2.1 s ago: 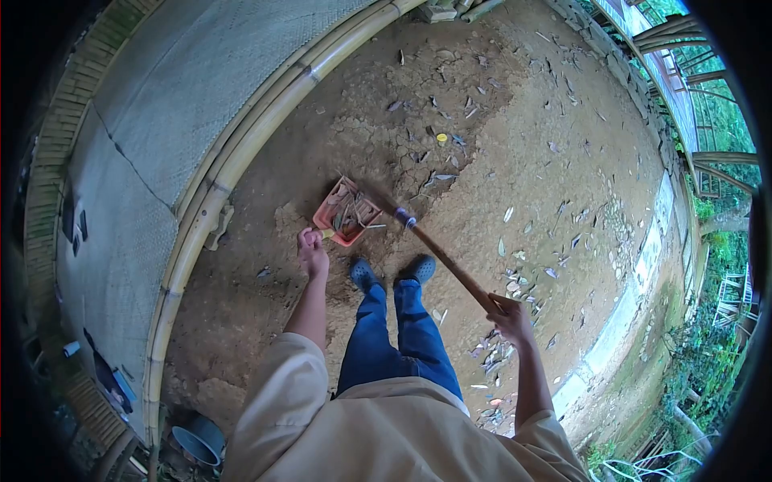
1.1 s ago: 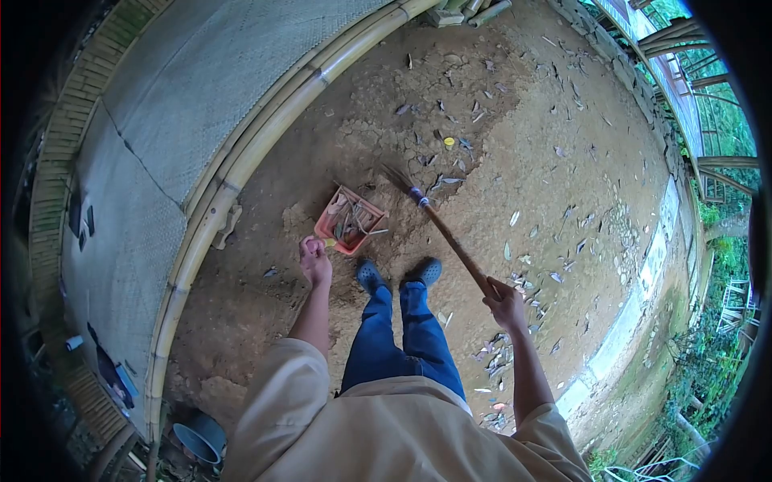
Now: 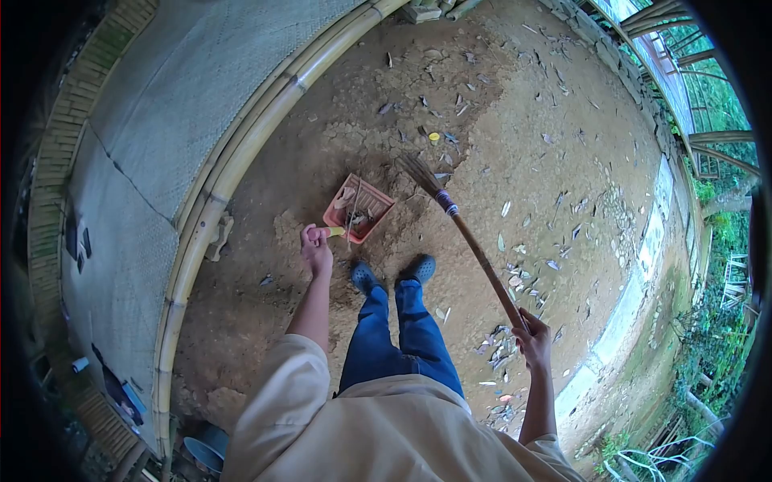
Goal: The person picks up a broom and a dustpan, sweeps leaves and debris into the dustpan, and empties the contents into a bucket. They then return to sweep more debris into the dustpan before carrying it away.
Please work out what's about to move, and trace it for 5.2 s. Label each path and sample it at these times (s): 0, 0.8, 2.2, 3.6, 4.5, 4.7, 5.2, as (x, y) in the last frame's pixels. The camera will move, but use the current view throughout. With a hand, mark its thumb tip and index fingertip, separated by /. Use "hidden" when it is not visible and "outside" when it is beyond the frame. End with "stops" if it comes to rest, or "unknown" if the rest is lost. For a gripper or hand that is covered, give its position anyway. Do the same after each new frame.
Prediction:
stick broom with wooden handle: (468, 236) (478, 252) (462, 267) (457, 224) (465, 237) (469, 233) (456, 233)
red long-handled dustpan: (357, 211) (388, 205) (380, 207) (363, 194) (363, 195) (361, 199) (348, 207)
left hand: (322, 230)/(313, 224) (360, 217)/(351, 209) (349, 220)/(340, 212) (337, 209)/(328, 203) (337, 210)/(327, 203) (332, 212)/(322, 205) (322, 222)/(312, 215)
right hand: (513, 331)/(520, 310) (515, 329)/(519, 312) (524, 355)/(528, 335) (505, 304)/(511, 284) (514, 330)/(518, 313) (511, 326)/(517, 308) (496, 318)/(504, 300)

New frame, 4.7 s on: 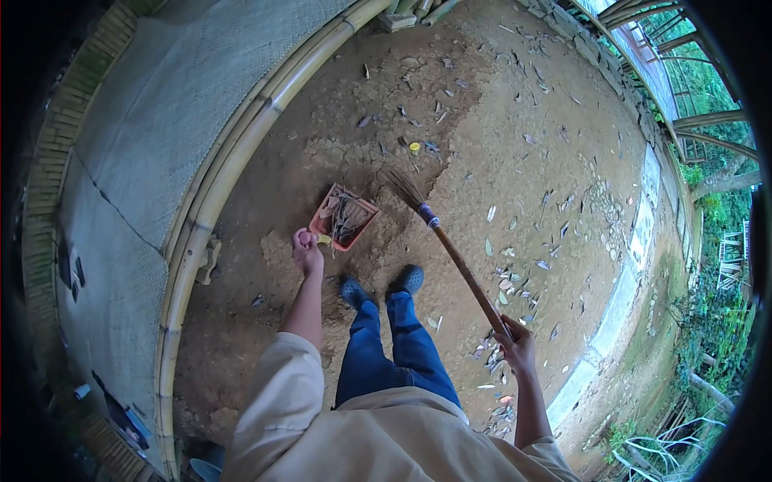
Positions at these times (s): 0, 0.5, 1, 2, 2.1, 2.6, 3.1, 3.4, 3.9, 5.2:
stick broom with wooden handle: (450, 248) (437, 249) (424, 270) (407, 268) (416, 276) (412, 237) (431, 262) (443, 252) (473, 226) (500, 166)
red long-handled dustpan: (341, 219) (330, 229) (327, 230) (324, 232) (324, 232) (327, 233) (326, 232) (329, 230) (351, 204) (391, 146)
left hand: (314, 235)/(304, 228) (305, 246)/(295, 238) (303, 249)/(294, 241) (303, 249)/(295, 243) (302, 251)/(294, 244) (304, 250)/(295, 244) (303, 251)/(293, 245) (305, 247)/(296, 240) (324, 213)/(314, 206) (369, 161)/(362, 154)
right hand: (497, 338)/(503, 319) (482, 331)/(489, 312) (491, 351)/(492, 332) (475, 337)/(476, 315) (490, 352)/(491, 330) (462, 304)/(465, 283) (508, 338)/(508, 319) (501, 333)/(505, 311) (512, 310)/(518, 292) (548, 232)/(548, 220)

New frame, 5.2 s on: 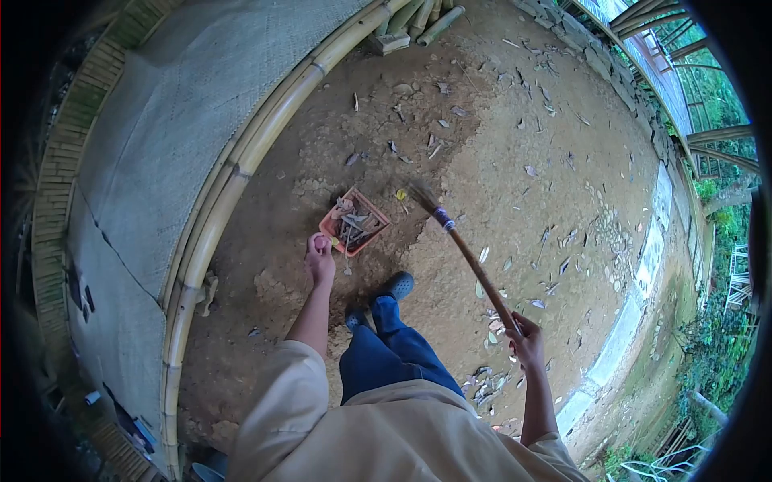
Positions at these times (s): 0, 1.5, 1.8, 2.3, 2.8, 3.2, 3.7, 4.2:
stick broom with wooden handle: (466, 252) (469, 273) (454, 292) (477, 268) (462, 237) (456, 203) (435, 165) (399, 174)
red long-handled dustpan: (352, 224) (374, 227) (372, 227) (360, 222) (351, 212) (342, 195) (337, 171) (330, 165)
yellow leaf: (401, 194) (364, 239) (362, 239) (353, 236) (347, 228) (339, 216) (340, 208) (339, 205)
left hand: (329, 241)/(322, 234) (349, 240)/(342, 231) (349, 241)/(342, 232) (328, 236)/(320, 227) (314, 220)/(302, 212) (303, 202)/(291, 197) (305, 184)/(295, 179) (304, 179)/(295, 174)
right hand: (507, 332)/(512, 315) (500, 348)/(506, 330) (507, 377)/(512, 358) (518, 360)/(523, 340) (513, 330)/(516, 309) (503, 291)/(508, 271) (482, 243)/(488, 228) (462, 239)/(464, 224)

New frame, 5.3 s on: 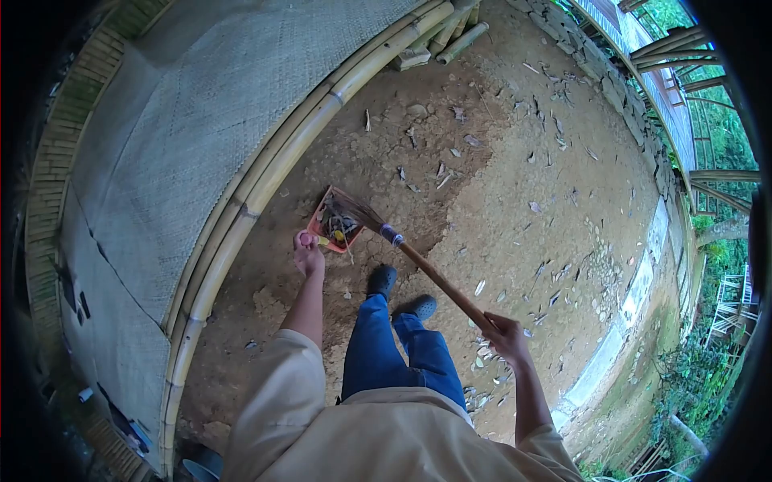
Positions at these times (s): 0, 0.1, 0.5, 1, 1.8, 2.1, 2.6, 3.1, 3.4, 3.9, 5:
stick broom with wooden handle: (417, 259) (424, 263) (465, 248) (467, 239) (487, 258) (465, 267) (499, 269) (487, 272) (476, 293) (414, 372) outside
red long-handled dustpan: (335, 222) (337, 221) (360, 212) (390, 204) (393, 205) (389, 206) (389, 212) (375, 240) (363, 287) (325, 408) outside
yellow leaf: (339, 236) (339, 236) (358, 228) (387, 218) (388, 218) (387, 219) (389, 227) (382, 256) (375, 299) (341, 410) outside
left hand: (315, 236)/(306, 230) (316, 237)/(307, 231) (335, 226)/(327, 219) (363, 213)/(355, 205) (365, 219)/(357, 210) (362, 218)/(354, 209) (348, 222)/(336, 215) (327, 260)/(310, 252) (318, 328)/(306, 328) (311, 440)/(304, 442) outside
right hand: (484, 335)/(485, 316) (490, 345)/(492, 326) (501, 333)/(507, 315) (493, 311)/(498, 296) (504, 334)/(510, 320) (507, 358)/(510, 342) (517, 368)/(524, 351) (516, 361)/(523, 340) (516, 362)/(521, 339) (491, 399)/(488, 376) outside

